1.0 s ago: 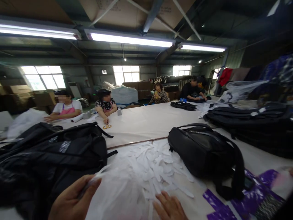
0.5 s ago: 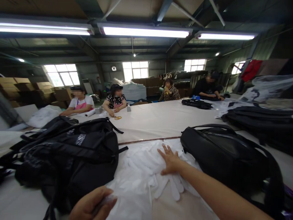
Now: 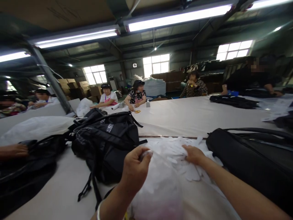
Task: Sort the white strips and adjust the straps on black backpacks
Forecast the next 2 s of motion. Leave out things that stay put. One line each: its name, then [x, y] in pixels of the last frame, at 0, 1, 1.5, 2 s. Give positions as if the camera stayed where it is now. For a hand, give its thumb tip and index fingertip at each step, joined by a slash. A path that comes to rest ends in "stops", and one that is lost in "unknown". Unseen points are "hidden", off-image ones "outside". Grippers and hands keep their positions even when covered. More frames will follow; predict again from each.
translucent white plastic bag: [158, 193] [154, 174] [140, 185] [146, 174]
bunch of white strips: [183, 145] [185, 80] hidden hidden
left hand: [152, 154]/[151, 155] [143, 140]/[142, 132] [133, 133]/[133, 128] [157, 158]/[154, 137]

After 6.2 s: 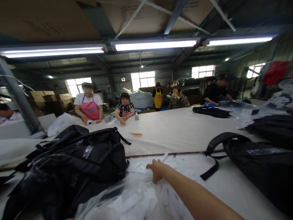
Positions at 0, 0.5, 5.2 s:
right hand: [156, 183]/[147, 168] [167, 163]/[163, 157] [157, 174]/[157, 177]

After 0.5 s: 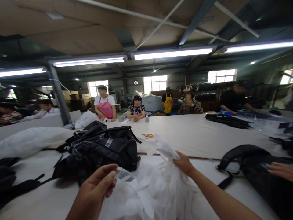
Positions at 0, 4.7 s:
translucent white plastic bag: [149, 193] [134, 219]
left hand: [117, 173]/[115, 168] [89, 194]/[92, 194]
right hand: [175, 160]/[171, 155] [166, 166]/[165, 168]

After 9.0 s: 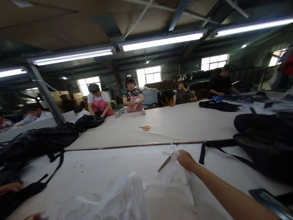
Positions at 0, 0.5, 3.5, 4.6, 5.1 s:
translucent white plastic bag: hidden outside [98, 211] outside outside
small bunch of white strips: [178, 168] [181, 186] hidden hidden hidden
right hand: [181, 158]/[177, 157] [169, 175]/[176, 164] [152, 177]/[150, 181] outside unknown

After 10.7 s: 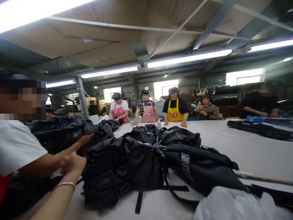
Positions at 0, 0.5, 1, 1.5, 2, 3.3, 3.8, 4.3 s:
black backpack: [121, 171] [124, 164] [122, 170] [114, 175] [115, 179] [123, 177] stops
left hand: [83, 156]/[78, 154] [156, 149]/[155, 146] [152, 151]/[151, 151] [143, 153]/[143, 154] [146, 157]/[148, 156] [159, 156]/[154, 156] [150, 170]/[147, 183] [154, 165]/[157, 162]

